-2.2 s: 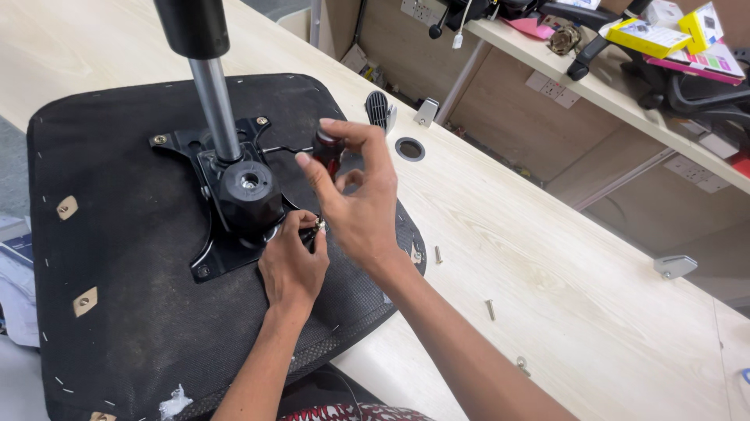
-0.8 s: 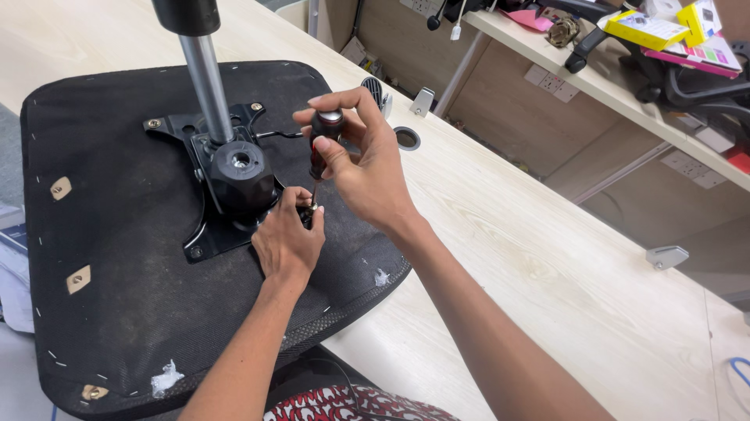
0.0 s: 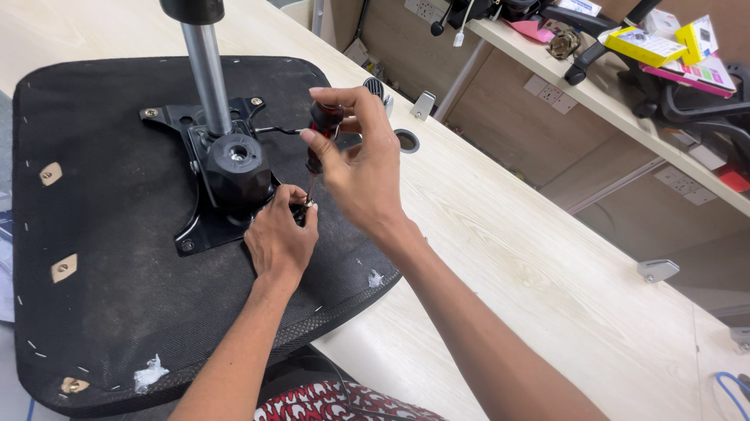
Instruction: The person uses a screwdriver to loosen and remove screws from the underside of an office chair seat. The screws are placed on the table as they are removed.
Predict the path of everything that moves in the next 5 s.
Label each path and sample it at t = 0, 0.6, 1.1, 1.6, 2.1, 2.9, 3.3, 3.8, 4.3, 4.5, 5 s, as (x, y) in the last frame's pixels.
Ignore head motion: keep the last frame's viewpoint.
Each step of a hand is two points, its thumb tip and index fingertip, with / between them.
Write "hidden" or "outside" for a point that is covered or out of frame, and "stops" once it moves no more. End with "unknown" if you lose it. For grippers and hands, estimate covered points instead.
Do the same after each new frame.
red and black screwdriver: (318, 146) (315, 145) (310, 145) (321, 147) (328, 147) (335, 148) (330, 148) (320, 146) (327, 149) stops
right hand: (306, 138)/(317, 102) (313, 134)/(318, 100) (282, 146)/(310, 103) (328, 151)/(335, 105) (324, 130)/(349, 96) (335, 137)/(350, 97) (319, 133)/(343, 96) (304, 138)/(327, 100) (323, 132)/(342, 97) (324, 135)/(347, 96) (327, 133)/(347, 100)

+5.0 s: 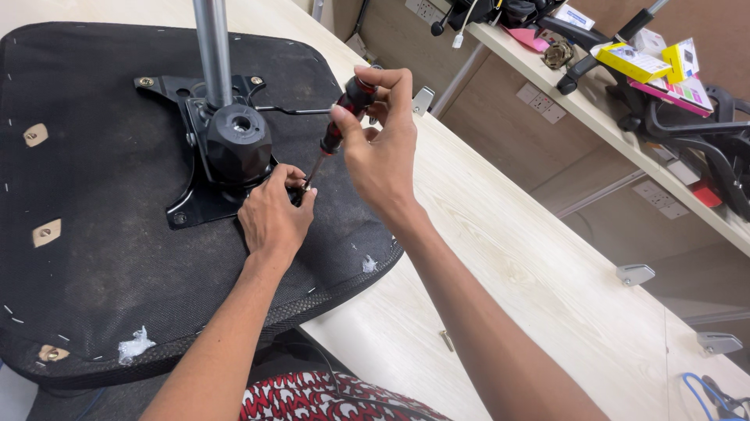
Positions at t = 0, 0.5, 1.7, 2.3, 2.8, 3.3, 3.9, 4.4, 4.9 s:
right hand: (337, 110)/(361, 78) (340, 109)/(364, 80) (329, 117)/(345, 67) (334, 105)/(346, 67) (327, 108)/(368, 75) (320, 104)/(367, 68) (312, 110)/(360, 61) (326, 113)/(360, 62) (328, 117)/(346, 65)

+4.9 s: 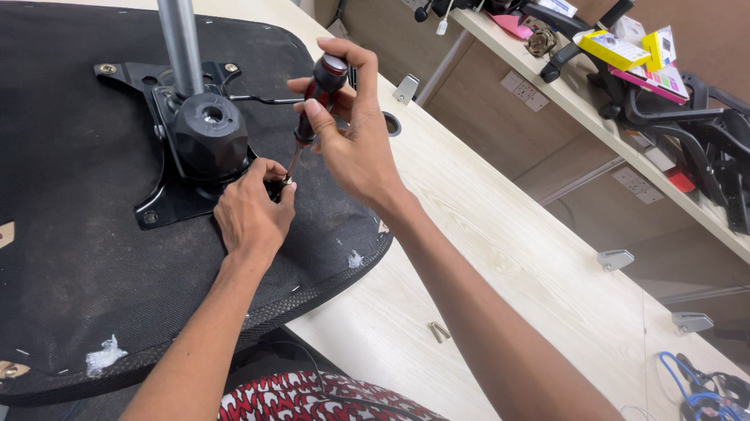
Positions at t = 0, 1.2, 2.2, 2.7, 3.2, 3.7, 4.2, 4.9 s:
red and black screwdriver: (312, 112) (313, 110) (318, 129) (326, 127) (320, 130) (316, 134) stops
left hand: (290, 188)/(278, 178) (289, 188)/(276, 177) (289, 187)/(276, 178) (289, 187)/(277, 180) (288, 188)/(280, 178) (300, 181)/(288, 172) (295, 172)/(287, 172) (292, 173)/(287, 175)
right hand: (309, 109)/(328, 53) (300, 98)/(323, 43) (331, 65)/(313, 113) (346, 53)/(331, 97) (332, 55)/(321, 108) (332, 53)/(331, 107) (332, 43)/(324, 96) (324, 56)/(321, 98)

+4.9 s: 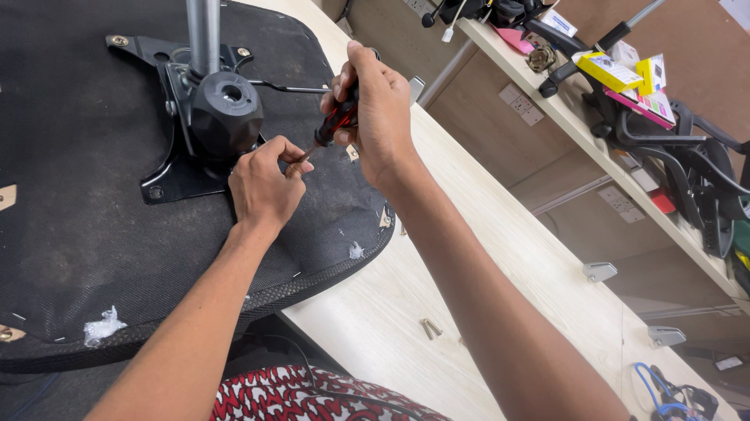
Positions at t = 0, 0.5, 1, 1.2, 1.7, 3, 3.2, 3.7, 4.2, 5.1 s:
red and black screwdriver: (335, 119) (340, 121) (343, 124) (346, 123) (340, 124) (352, 113) (346, 105) (341, 107) (333, 98) (333, 99)
left hand: (303, 161)/(298, 162) (307, 162)/(299, 164) (308, 162)/(298, 163) (314, 165)/(297, 164) (328, 167)/(294, 163) (298, 177)/(293, 164) stops
right hand: (355, 45)/(347, 85) (361, 54)/(351, 90) (367, 52)/(355, 93) (373, 47)/(358, 90) (367, 41)/(352, 87) (342, 82)/(390, 51) (331, 81)/(381, 34) (340, 99)/(374, 54) (323, 79)/(360, 38) (317, 72)/(365, 32)

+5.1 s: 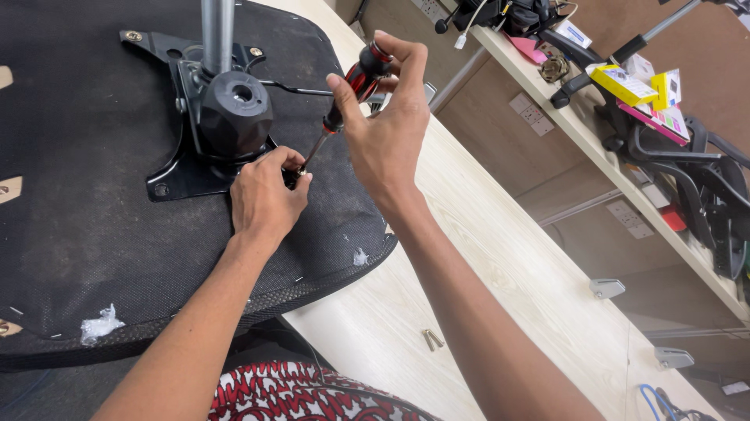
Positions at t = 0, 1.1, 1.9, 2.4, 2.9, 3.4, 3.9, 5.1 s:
red and black screwdriver: (345, 103) (349, 109) (351, 117) (350, 122) (347, 113) (355, 114) (353, 110) (351, 106)
right hand: (330, 75)/(380, 38) (342, 86)/(384, 62) (370, 102)/(385, 65) (341, 102)/(395, 66) (360, 104)/(378, 49) (351, 96)/(399, 51) (344, 79)/(392, 35) (353, 69)/(389, 37)

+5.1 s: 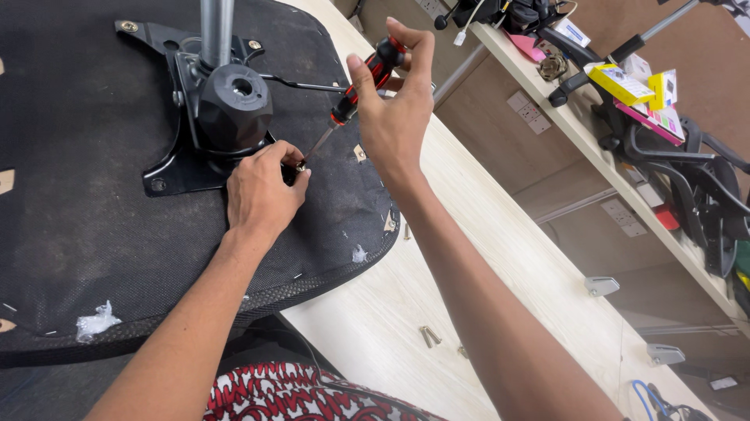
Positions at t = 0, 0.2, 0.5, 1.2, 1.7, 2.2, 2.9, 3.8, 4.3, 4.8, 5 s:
red and black screwdriver: (353, 98) (345, 93) (340, 95) (348, 98) (358, 102) (359, 105) (355, 99) (361, 79) (382, 78) (376, 87) (366, 88)
small metal screw: (301, 167) (300, 167) (300, 167) (299, 166) (303, 164) (300, 167) (302, 166) (315, 157) (321, 147) (320, 150) (323, 154)
left hand: (305, 172)/(295, 162) (304, 173)/(295, 162) (304, 172)/(295, 162) (302, 173)/(296, 161) (302, 173)/(298, 161) (300, 175)/(299, 159) (302, 175)/(299, 161) (310, 168)/(303, 157) (311, 161)/(305, 150) (308, 164)/(302, 154) (309, 166)/(303, 156)
right hand: (355, 60)/(392, 28) (359, 62)/(379, 15) (334, 57)/(373, 29) (346, 77)/(391, 41) (356, 82)/(407, 47) (370, 90)/(409, 51) (353, 87)/(398, 48) (353, 71)/(397, 18) (372, 74)/(417, 39) (377, 90)/(409, 47) (379, 102)/(394, 35)

